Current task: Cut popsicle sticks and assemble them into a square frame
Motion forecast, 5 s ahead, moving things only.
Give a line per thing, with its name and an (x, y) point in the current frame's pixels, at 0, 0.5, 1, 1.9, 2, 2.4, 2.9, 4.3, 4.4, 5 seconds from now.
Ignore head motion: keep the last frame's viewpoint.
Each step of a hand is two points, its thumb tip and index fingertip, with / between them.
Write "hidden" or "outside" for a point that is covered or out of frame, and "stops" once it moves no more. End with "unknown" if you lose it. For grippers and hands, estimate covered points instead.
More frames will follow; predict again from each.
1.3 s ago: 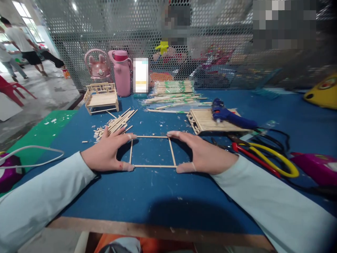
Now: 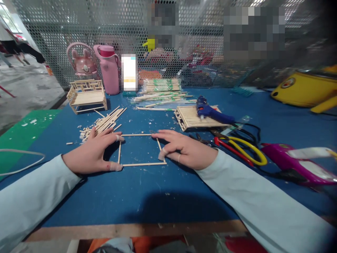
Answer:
left hand: (121, 168)/(125, 141) (122, 169)/(125, 142) (122, 168)/(124, 143) (117, 172)/(122, 147) (116, 172)/(121, 148) (117, 172)/(120, 145) (118, 171)/(119, 147) (127, 169)/(127, 156) (128, 172)/(128, 159) (124, 168)/(123, 165)
right hand: (166, 153)/(159, 159) (174, 150)/(160, 132) (165, 143)/(158, 141) (156, 159)/(154, 158) (151, 161)/(149, 163) (144, 161)/(147, 168) (143, 160)/(148, 168) (167, 160)/(161, 157) (167, 168)/(163, 160) (166, 162)/(166, 161)

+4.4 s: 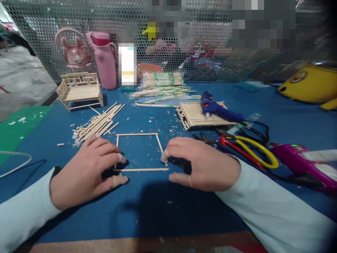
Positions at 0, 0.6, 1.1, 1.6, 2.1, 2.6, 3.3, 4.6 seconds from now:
left hand: (125, 178)/(125, 163) (121, 173)/(120, 169) (122, 174)/(122, 161) (121, 173)/(119, 162) (123, 168)/(119, 167) (114, 148)/(119, 144) (117, 156)/(122, 153) (105, 128)/(107, 112)
right hand: (169, 172)/(164, 163) (168, 165)/(167, 164) (171, 163)/(164, 156) (169, 154)/(159, 156) (167, 168)/(164, 162) (157, 164)/(163, 169) (158, 163)/(163, 169) (147, 132)/(144, 132)

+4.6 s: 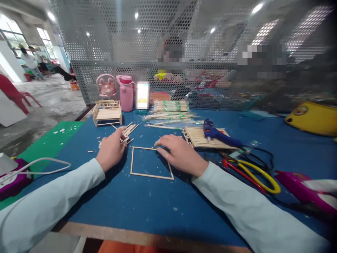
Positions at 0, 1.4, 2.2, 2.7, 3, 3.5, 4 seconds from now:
long thin wooden stick: (150, 148) (138, 147) (149, 149) stops
left hand: (124, 143)/(127, 130) (126, 151)/(132, 135) (134, 177)/(140, 169) (135, 176)/(135, 174) (137, 177)/(138, 170) (137, 165)/(140, 161) (135, 165)/(137, 165)
right hand: (158, 148)/(155, 149) (140, 152)/(136, 153) (183, 167)/(181, 168) (179, 184)/(173, 173) (178, 169)/(174, 164) (173, 146)/(168, 145) (174, 154)/(171, 154)

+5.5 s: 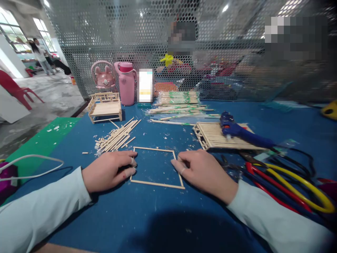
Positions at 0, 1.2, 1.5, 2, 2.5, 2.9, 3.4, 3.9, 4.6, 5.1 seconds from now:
left hand: (135, 171)/(136, 170) (135, 187)/(136, 168) (135, 187)/(136, 168) (136, 187)/(136, 168) (135, 187)/(135, 168) (136, 186)/(135, 167) (135, 173)/(138, 164) (134, 173)/(137, 162) (121, 147)/(132, 134) (124, 144)/(131, 133)
right hand: (175, 159)/(188, 171) (174, 161)/(187, 172) (174, 161)/(187, 171) (173, 160)/(189, 171) (178, 192)/(170, 142) (178, 189)/(173, 139) (177, 186)/(171, 141) (177, 186)/(170, 142) (177, 188)/(171, 142) (167, 143)/(165, 144)

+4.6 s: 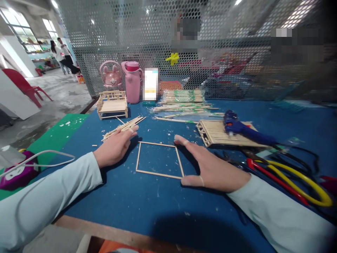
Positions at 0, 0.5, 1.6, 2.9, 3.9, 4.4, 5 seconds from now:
long thin wooden stick: (159, 174) (159, 174) (159, 174) (159, 174) (160, 178) (162, 180) (163, 182)
long thin wooden stick: (157, 144) (157, 144) (156, 144) (154, 145) (141, 144) (142, 144) (156, 145)
left hand: (127, 141)/(137, 130) (130, 139)/(136, 128) (131, 144)/(137, 139) (133, 146)/(140, 134) (138, 178)/(143, 135) (139, 177)/(143, 141) (139, 175)/(141, 154)
right hand: (179, 179)/(174, 137) (170, 138)/(168, 139) (155, 143)/(153, 143) (165, 160)/(160, 159) (147, 156)/(141, 153) (148, 155)/(139, 152) (189, 173)/(182, 154)

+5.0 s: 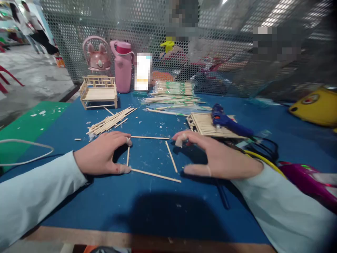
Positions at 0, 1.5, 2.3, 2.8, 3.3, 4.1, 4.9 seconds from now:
long thin wooden stick: (155, 175) (152, 170) (150, 166) (151, 172) stops
right hand: (182, 166)/(175, 147) (173, 179)/(165, 137) (169, 162)/(167, 165) (168, 172)/(171, 177) (182, 157)/(175, 156) (178, 160)/(171, 163) (183, 186)/(177, 146)

